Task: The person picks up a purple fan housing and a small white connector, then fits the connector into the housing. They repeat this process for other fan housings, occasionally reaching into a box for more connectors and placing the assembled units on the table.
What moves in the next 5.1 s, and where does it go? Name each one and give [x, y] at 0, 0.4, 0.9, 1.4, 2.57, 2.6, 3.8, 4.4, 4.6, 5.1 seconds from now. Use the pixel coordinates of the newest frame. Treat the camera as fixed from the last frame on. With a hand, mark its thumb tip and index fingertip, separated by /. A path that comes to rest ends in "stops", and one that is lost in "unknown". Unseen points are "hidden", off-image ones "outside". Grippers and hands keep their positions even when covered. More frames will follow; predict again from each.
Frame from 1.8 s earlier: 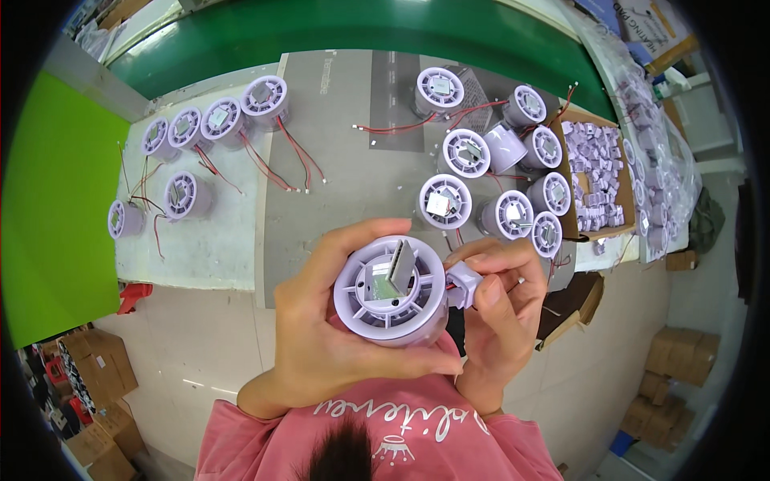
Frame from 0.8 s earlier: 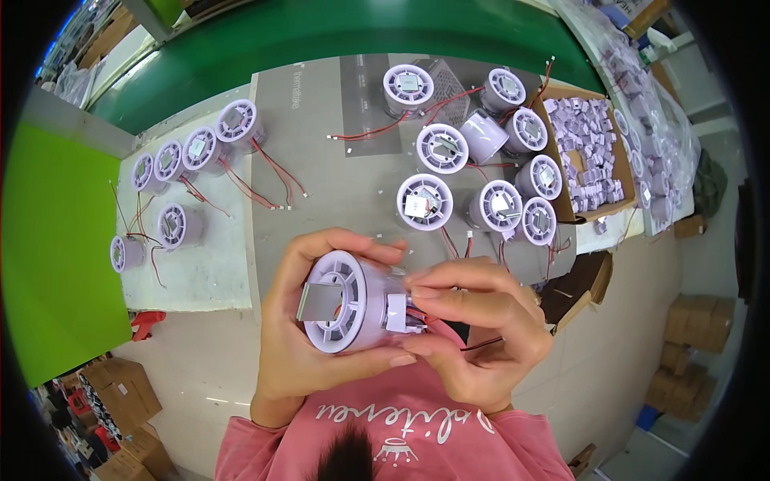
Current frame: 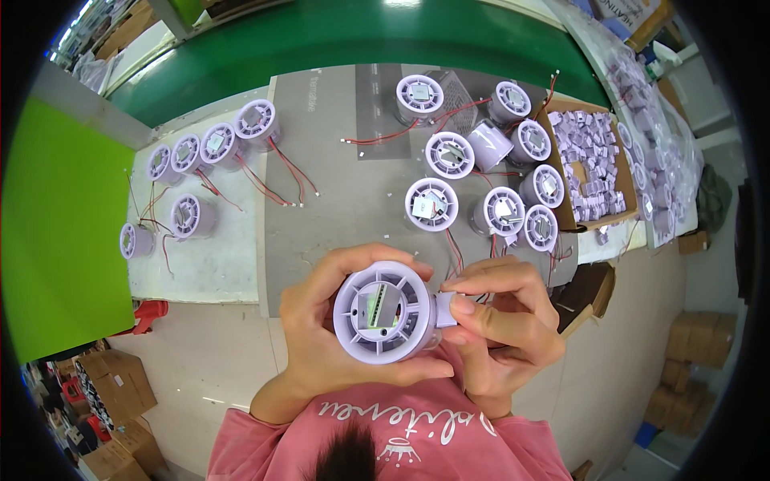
purple fan housing: [385, 311] [395, 321] [397, 331] [405, 310] [385, 292] [385, 292] [521, 314] [648, 226] [652, 224] [658, 213]
small pale purple connector: [446, 309] [457, 319] [467, 330] [468, 315] [438, 294] [439, 295] [543, 323] hidden hidden hidden
purple fan housing: [431, 204] [431, 204] [431, 204] [431, 204] [431, 204] [431, 204] [431, 204] [431, 204] [431, 204] [411, 226]
left hand: [445, 363]/[400, 257] [451, 360]/[422, 263] [459, 364]/[432, 274] [463, 367]/[433, 252] [437, 348]/[397, 234] [437, 349]/[398, 235] [498, 393]/[467, 190] [321, 178]/[321, 166] [357, 214]/[354, 177] [418, 254]/[419, 189]
right hand: [421, 330]/[449, 305] [437, 322]/[452, 319] [440, 333]/[466, 336] [447, 313]/[472, 318] [431, 310]/[445, 290] [433, 310]/[445, 292] [508, 351]/[549, 259] [636, 223]/[652, 230] [643, 225]/[657, 230] [610, 191]/[618, 174]

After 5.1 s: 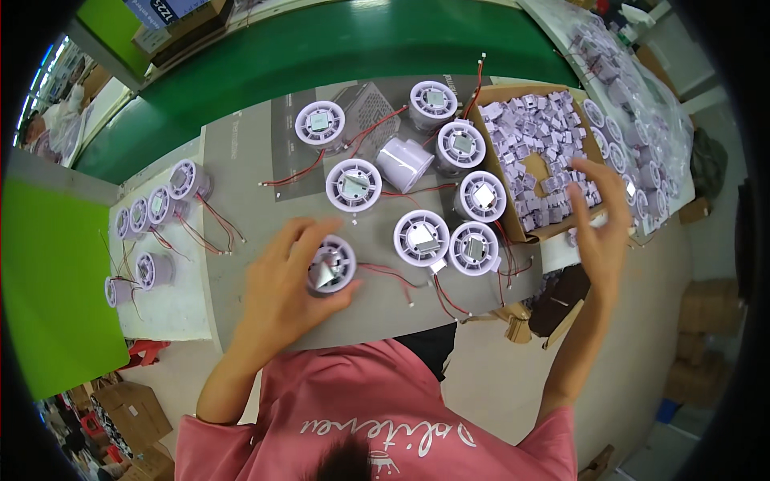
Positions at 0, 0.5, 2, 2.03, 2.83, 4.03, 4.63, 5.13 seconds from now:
purple fan housing: [327, 265] hidden hidden hidden hidden [285, 280] [270, 285] [282, 307]
small pale purple connector: hidden hidden [371, 273] [369, 274] [360, 286] [345, 289] [317, 282] [322, 295]
left hand: [343, 288]/[329, 226] [290, 273]/[293, 259] [342, 281]/[349, 278] [342, 281]/[348, 279] [336, 303]/[335, 296] [313, 288]/[314, 263] [285, 319]/[286, 256] [300, 355]/[293, 275]
right hand: [574, 187]/[584, 165] [537, 172]/[537, 160] [373, 295]/[382, 262] [370, 292]/[379, 258] [365, 298]/[347, 271] [351, 298]/[347, 273] [332, 291]/[319, 271] [325, 313]/[319, 279]

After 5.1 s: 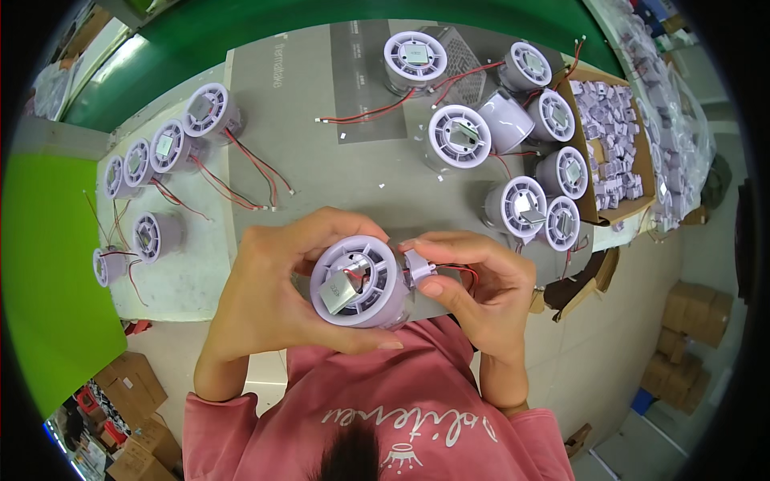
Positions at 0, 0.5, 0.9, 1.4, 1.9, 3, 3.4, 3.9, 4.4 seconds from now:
purple fan housing: [360, 283] [373, 312] [388, 315] [393, 315] [403, 323] [449, 342] [458, 342] [444, 342] [440, 319]
small pale purple connector: [417, 267] [434, 300] [453, 315] [452, 314] [468, 317] [500, 338] [506, 335] [499, 356] [512, 344]
left hand: [384, 342]/[374, 240] [410, 351]/[400, 262] [416, 374]/[424, 272] [418, 374]/[427, 270] [436, 373]/[443, 268] [485, 364]/[477, 211] [488, 359]/[498, 200] [482, 342]/[369, 146] [290, 247]/[425, 168]
right hand: [416, 289]/[419, 248] [424, 309]/[433, 291] [439, 327]/[451, 304] [447, 322]/[455, 303] [456, 327]/[470, 306] [481, 332]/[498, 344] [484, 328]/[506, 334] [454, 364]/[498, 361] [465, 369]/[517, 344]

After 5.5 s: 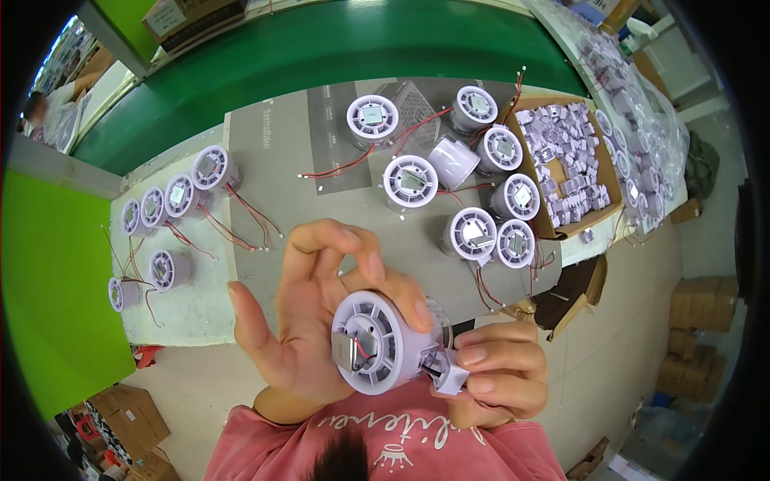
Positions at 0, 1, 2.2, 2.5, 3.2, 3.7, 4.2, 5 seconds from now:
purple fan housing: [383, 342] [387, 357] [374, 326] [335, 316] [629, 194] [621, 117] [628, 128] hidden
small pale purple connector: [450, 378] [444, 398] [427, 340] [376, 321] hidden hidden hidden hidden
left hand: [212, 282]/[348, 228] [219, 302]/[344, 263] [265, 254]/[351, 250] [239, 288]/[307, 262] [305, 277]/[311, 229] [285, 234]/[272, 205] [271, 231]/[266, 210] [221, 198]/[237, 149]
right hand: [425, 366]/[460, 382] [423, 396]/[446, 407] [405, 351]/[424, 332] [360, 348]/[362, 302] [619, 225]/[642, 176] [613, 119]/[629, 114] [622, 131]/[635, 131] [549, 179]/[556, 173]

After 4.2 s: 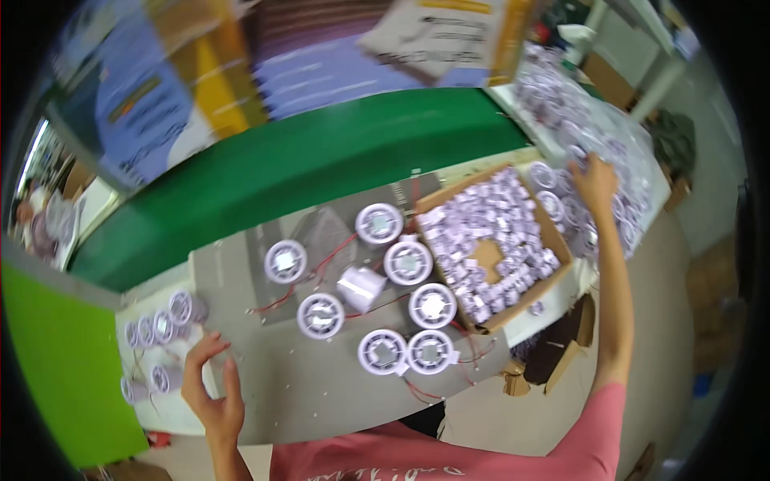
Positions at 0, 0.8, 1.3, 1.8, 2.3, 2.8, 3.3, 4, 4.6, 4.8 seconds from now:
purple fan housing: [185, 308] [188, 309] [238, 389] [232, 383] [225, 378] stops
small pale purple connector: hidden hidden [502, 253] [347, 382] [323, 398] [321, 386] [303, 385] [310, 374] stops
left hand: [225, 363]/[218, 349] [194, 329]/[197, 293] [259, 400]/[246, 371] [280, 388]/[284, 380] [292, 393]/[302, 391] [293, 387]/[302, 386] [288, 385]/[288, 383] [273, 378]/[274, 369] [286, 391]/[291, 378] [283, 392]/[282, 357]
right hand: [572, 164]/[586, 157] [485, 261]/[492, 252] [499, 271]/[497, 249] [358, 397]/[342, 347] [347, 398]/[324, 378] [325, 400]/[323, 373] [307, 394]/[301, 374] [310, 384]/[312, 360] [308, 389]/[309, 365] [309, 390]/[310, 368]

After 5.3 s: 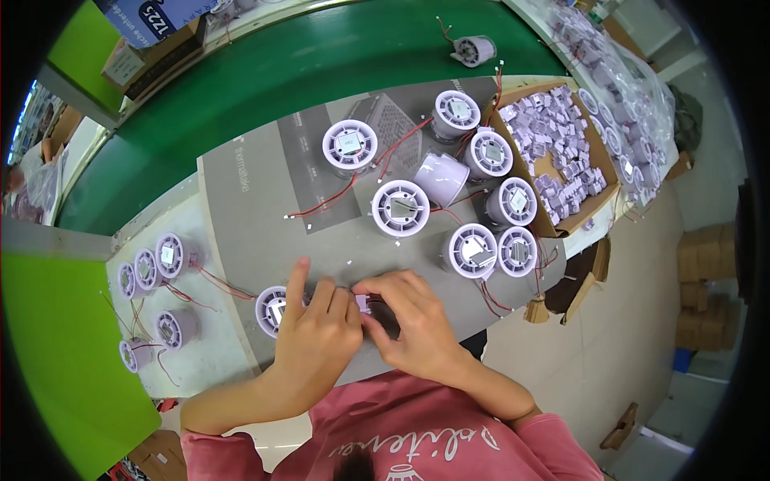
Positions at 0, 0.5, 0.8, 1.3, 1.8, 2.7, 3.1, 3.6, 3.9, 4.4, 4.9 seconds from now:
purple fan housing: [280, 311] [276, 317] [273, 320] [290, 331] [291, 333] [307, 358] [299, 335] [262, 341] [274, 339] [119, 359] [124, 364]
small pale purple connector: [362, 303] [344, 307] [323, 310] [350, 321] [366, 318] [395, 341] [363, 301] [319, 310] [328, 311] [156, 316] [184, 303]
purple fan housing with connector: [474, 51] [474, 51] [474, 51] [474, 51] [474, 51] [474, 51] [370, 60] [351, 45] [330, 124] [346, 294] [364, 297]
left hand: [335, 320]/[338, 303] [331, 337]/[324, 284] [305, 343]/[290, 284] [332, 367]/[309, 294] [346, 381]/[317, 286] [370, 378]/[341, 301] [360, 343]/[318, 283] [323, 347]/[279, 297] [331, 348]/[294, 299] [186, 366]/[117, 309] [203, 351]/[124, 292]
right hand: [370, 317]/[363, 289] [357, 318]/[341, 282] [333, 321]/[320, 294] [353, 336]/[354, 316] [367, 331]/[368, 315] [389, 341]/[391, 335] [355, 68]/[378, 37] [340, 44]/[330, 23] [322, 128]/[281, 69] [348, 318]/[313, 271] [362, 298]/[360, 258]

